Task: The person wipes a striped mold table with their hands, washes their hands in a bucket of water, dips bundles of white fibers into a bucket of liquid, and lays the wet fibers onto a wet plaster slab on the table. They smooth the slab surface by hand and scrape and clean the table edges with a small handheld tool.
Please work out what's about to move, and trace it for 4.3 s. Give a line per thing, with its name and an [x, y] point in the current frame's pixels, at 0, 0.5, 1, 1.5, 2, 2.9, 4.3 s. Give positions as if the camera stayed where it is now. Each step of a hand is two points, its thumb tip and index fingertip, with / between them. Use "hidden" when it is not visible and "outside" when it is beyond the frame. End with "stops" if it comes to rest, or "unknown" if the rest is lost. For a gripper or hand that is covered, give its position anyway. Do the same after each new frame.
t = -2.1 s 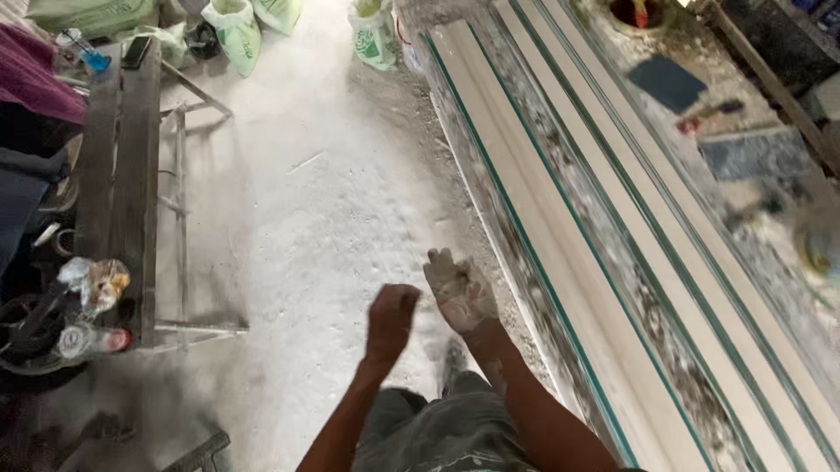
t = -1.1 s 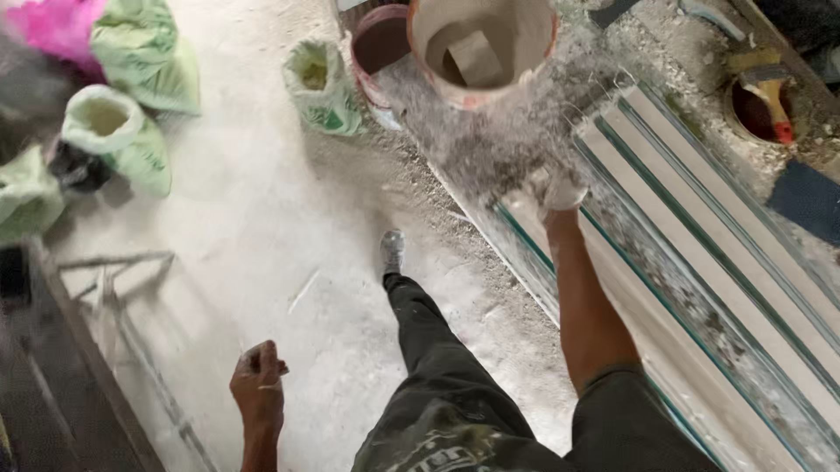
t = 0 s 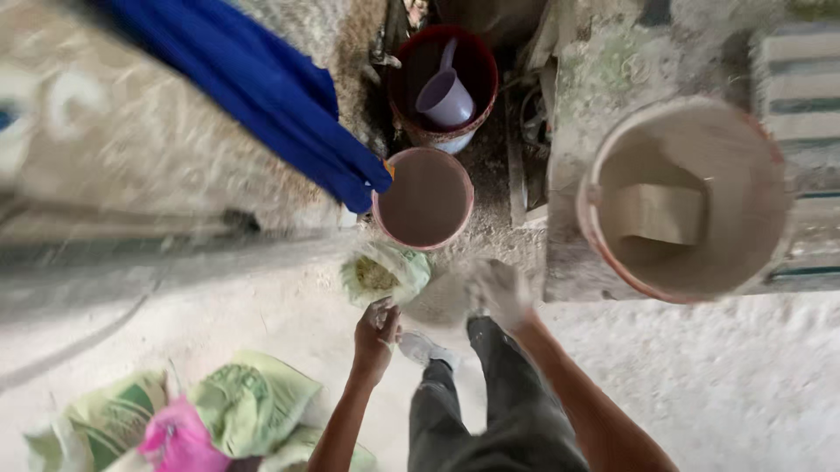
blue patterned cloth: [249, 98] [249, 98] [249, 98] [249, 98] [249, 98] [249, 98] [311, 89]
left hand: [397, 308]/[395, 300] [430, 210]/[431, 216] [441, 216]/[442, 220] [454, 219]/[452, 217] [456, 233]/[449, 235] [486, 228]/[454, 211] [406, 270]/[408, 265]
right hand: [507, 249]/[474, 262] [422, 189]/[424, 209] [431, 212]/[422, 230] [454, 194]/[440, 206] [460, 215]/[448, 227] [469, 217]/[455, 227] [439, 251]/[445, 250]

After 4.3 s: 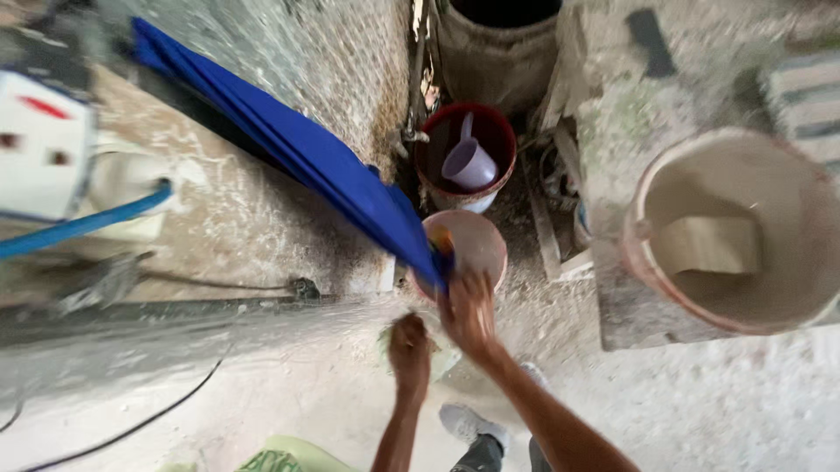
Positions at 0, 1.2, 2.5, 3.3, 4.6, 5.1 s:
blue patterned cloth: [315, 157] [389, 174] [367, 190] [384, 190] hidden hidden
left hand: [415, 319]/[418, 315] [481, 214]/[457, 195] [470, 250]/[440, 256] [469, 262]/[443, 246] outside outside
right hand: [444, 295]/[450, 294] [513, 190]/[450, 193] [453, 220]/[428, 224] [428, 240]/[451, 226] [361, 406]/[364, 375] outside/[144, 465]

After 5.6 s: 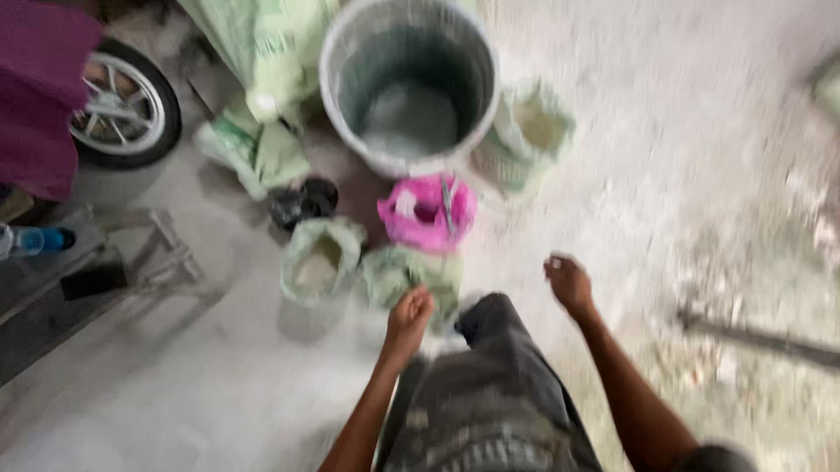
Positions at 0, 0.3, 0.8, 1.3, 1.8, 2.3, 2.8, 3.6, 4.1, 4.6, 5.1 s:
bundle of white fibers: hidden hidden hidden hidden [412, 52] [401, 72] [409, 84] [410, 73] [409, 52] [415, 63] [410, 69]
left hand: [432, 294]/[430, 280] [422, 229]/[416, 219] [401, 147]/[377, 145] unknown
right hand: [539, 255]/[547, 249] [467, 206]/[465, 202] [414, 143]/[411, 136] [369, 156]/[368, 120] [393, 60]/[402, 26] [394, 96]/[385, 45] [407, 89]/[401, 49] [403, 78]/[402, 31] [395, 50]/[394, 1] [407, 62]/[403, 30] [405, 60]/[397, 41]

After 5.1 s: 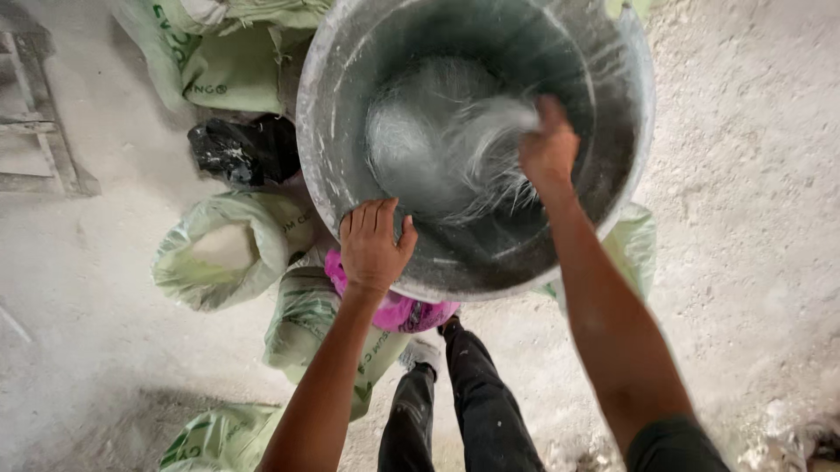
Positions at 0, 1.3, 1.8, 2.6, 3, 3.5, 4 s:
bundle of white fibers: [501, 142] hidden [415, 140] [500, 159] [513, 114] [309, 26] outside
left hand: [423, 189]/[405, 161] [406, 226]/[391, 211] [406, 246]/[385, 234] [582, 176]/[547, 29] [551, 140]/outside outside outside
right hand: [504, 126]/[514, 81] [426, 124]/[438, 69] [405, 134]/[412, 90] [492, 137]/[464, 109] [547, 36]/[524, 9] [469, 149]/[476, 101] [380, 218]/[422, 141]

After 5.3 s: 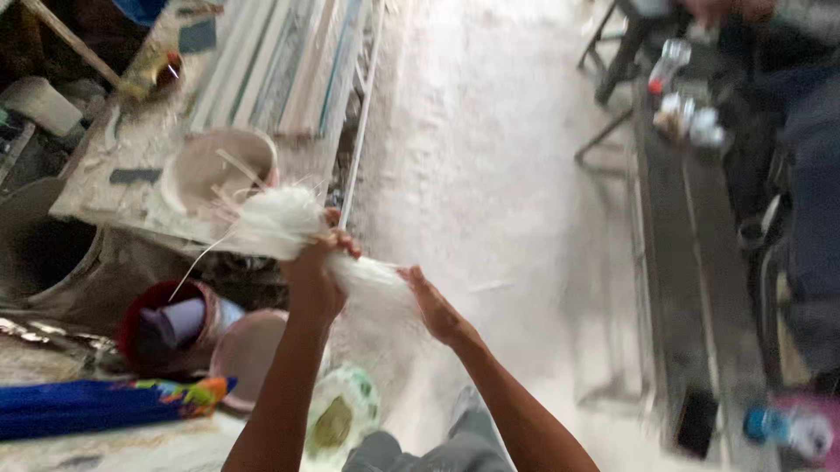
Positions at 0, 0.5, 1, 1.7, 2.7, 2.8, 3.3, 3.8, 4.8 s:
bundle of white fibers: [325, 249] [272, 128] [211, 43] [147, 97] [158, 83] [128, 57] [137, 18] [169, 51] [211, 4]
left hand: [331, 239]/[324, 215] [273, 108]/[264, 89] [207, 14]/[186, 1] [82, 81]/[74, 106] [154, 32]/[157, 49] [126, 43]/[139, 61] [148, 7]/[147, 11] [175, 17]/[177, 27] outside
right hand: [416, 262]/[386, 266] [375, 114]/[348, 148] [305, 37]/[315, 57] [259, 85]/[236, 79] [273, 79]/[275, 80] [294, 84]/[296, 83] [299, 55]/[300, 62] [300, 45]/[304, 45] [301, 13]/[306, 18]

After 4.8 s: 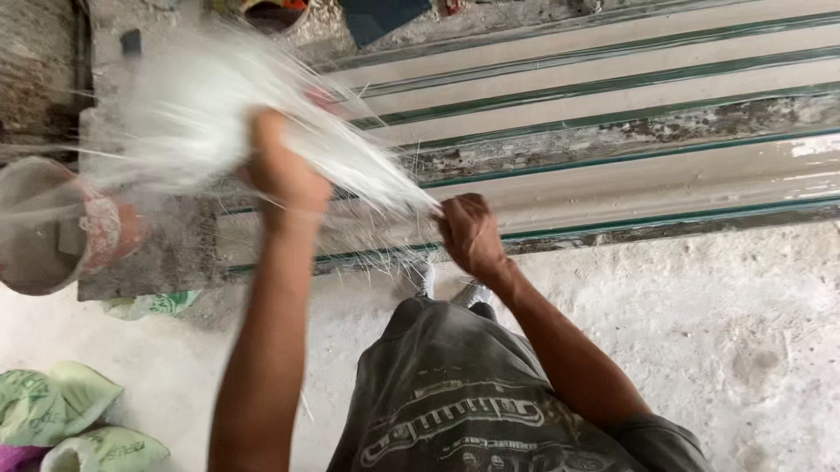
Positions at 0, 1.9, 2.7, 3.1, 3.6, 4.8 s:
bundle of white fibers: [269, 131] [503, 125] [408, 64] [554, 99] [617, 114] [729, 93]
left hand: [274, 121]/[295, 107] [512, 134]/[511, 111] [437, 61]/[453, 57] [564, 117]/[561, 87] [613, 118]/[596, 95] [696, 74]/[687, 79]
right hand: [438, 212]/[444, 215] [604, 173]/[595, 171] [562, 196]/[565, 200] [634, 172]/[630, 163] [705, 143]/[702, 124] [832, 136]/[797, 136]

